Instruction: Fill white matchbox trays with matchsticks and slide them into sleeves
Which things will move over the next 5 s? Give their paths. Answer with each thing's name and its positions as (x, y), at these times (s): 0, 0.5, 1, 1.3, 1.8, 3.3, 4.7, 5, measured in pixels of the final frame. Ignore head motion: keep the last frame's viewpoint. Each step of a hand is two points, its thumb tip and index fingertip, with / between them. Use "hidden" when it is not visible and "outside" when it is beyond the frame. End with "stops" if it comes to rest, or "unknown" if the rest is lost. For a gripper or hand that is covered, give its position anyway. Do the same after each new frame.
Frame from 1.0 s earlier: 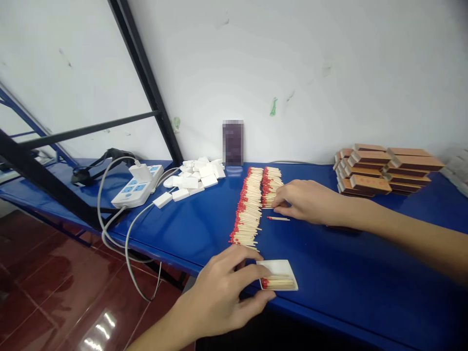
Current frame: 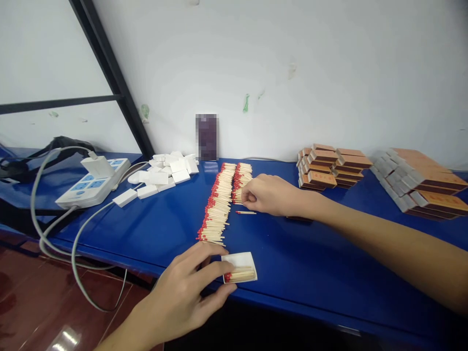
small bunch of red-tipped matchsticks: (246, 213) (246, 213) (246, 214) (246, 216) (246, 216) (246, 216) hidden (245, 224)
right hand: (253, 202)/(252, 208) (249, 206)/(254, 211) (247, 211)/(252, 216) (251, 204)/(254, 212) stops

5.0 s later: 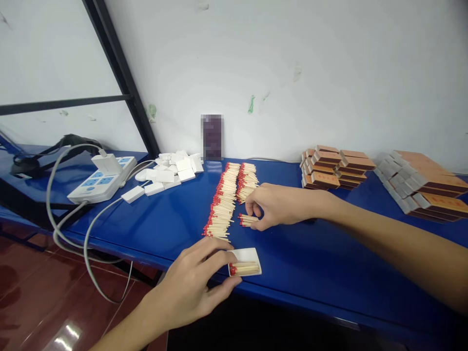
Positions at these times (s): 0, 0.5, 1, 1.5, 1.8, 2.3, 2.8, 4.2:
small bunch of red-tipped matchsticks: (249, 221) (249, 224) (250, 226) (250, 225) (250, 224) (252, 224) (252, 225) (242, 257)
right hand: (255, 228)/(257, 222) (258, 230)/(259, 224) (262, 241)/(256, 237) (268, 241)/(263, 233) (259, 232)/(251, 220) (260, 228)/(259, 227) (260, 229)/(261, 227) (246, 255)/(252, 265)

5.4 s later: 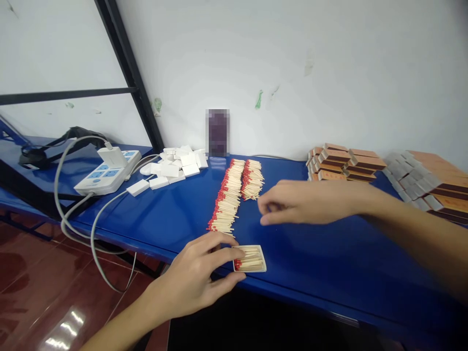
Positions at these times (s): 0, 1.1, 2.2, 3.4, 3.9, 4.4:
right hand: (262, 224)/(276, 224) (263, 203)/(264, 206) (247, 196)/(247, 199) (245, 197)/(246, 203) (258, 199)/(262, 204) (259, 209)/(264, 215)

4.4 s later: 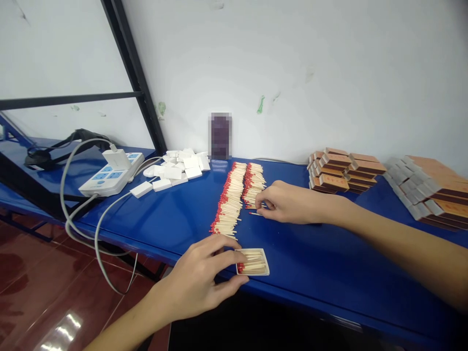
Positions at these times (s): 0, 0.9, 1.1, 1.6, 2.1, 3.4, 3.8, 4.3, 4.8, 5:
right hand: (261, 211)/(266, 218) (262, 211)/(267, 217) (262, 212)/(267, 219) (263, 210)/(267, 216) (263, 208)/(265, 212) (257, 219)/(264, 222) (263, 204)/(263, 209) (263, 210)/(265, 216) (261, 200)/(262, 207) (262, 202)/(264, 208)

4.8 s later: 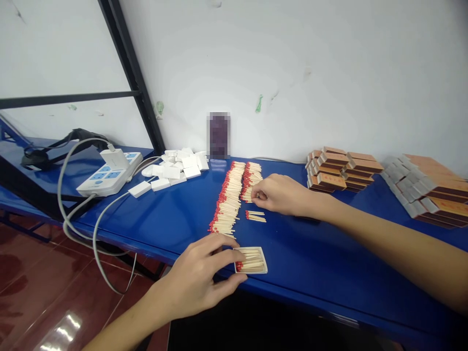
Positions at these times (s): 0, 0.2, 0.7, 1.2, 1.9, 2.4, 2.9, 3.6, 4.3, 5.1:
small bunch of red-tipped matchsticks: (255, 216) (255, 216) (255, 216) (255, 216) (255, 216) (255, 216) (255, 217) (253, 221) (254, 224) (249, 249)
left hand: (241, 274)/(245, 265) (241, 274)/(245, 265) (242, 273)/(246, 264) (241, 274)/(245, 265) (242, 273)/(245, 265) (241, 274)/(245, 264) (241, 273)/(245, 264) (241, 275)/(246, 266) (242, 273)/(245, 263) (239, 270)/(227, 259)
right hand: (259, 199)/(260, 206) (260, 201)/(262, 207) (262, 205)/(264, 209) (262, 205)/(262, 209) (262, 200)/(263, 206) (256, 200)/(258, 207) (255, 215)/(260, 218) (257, 227)/(261, 224) (260, 232)/(263, 228) (259, 259)/(260, 254)

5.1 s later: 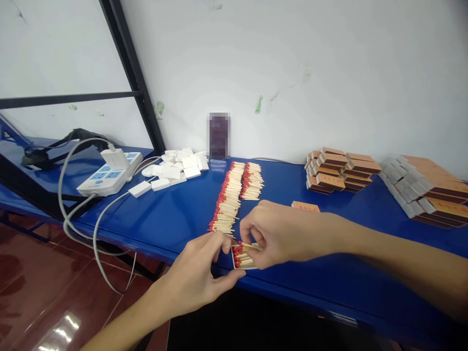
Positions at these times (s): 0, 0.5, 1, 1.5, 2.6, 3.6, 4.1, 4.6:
small bunch of red-tipped matchsticks: (248, 249) (248, 256) (249, 257) (251, 258) (251, 256) hidden hidden hidden
left hand: (238, 269)/(227, 258) (242, 270)/(245, 259) (241, 273)/(243, 263) stops
right hand: (258, 258)/(259, 254) (258, 263)/(258, 265) (256, 259)/(261, 260) (256, 255)/(260, 251) (265, 214)/(266, 212) (255, 206)/(258, 210) (260, 203)/(262, 210) (257, 206)/(258, 210)

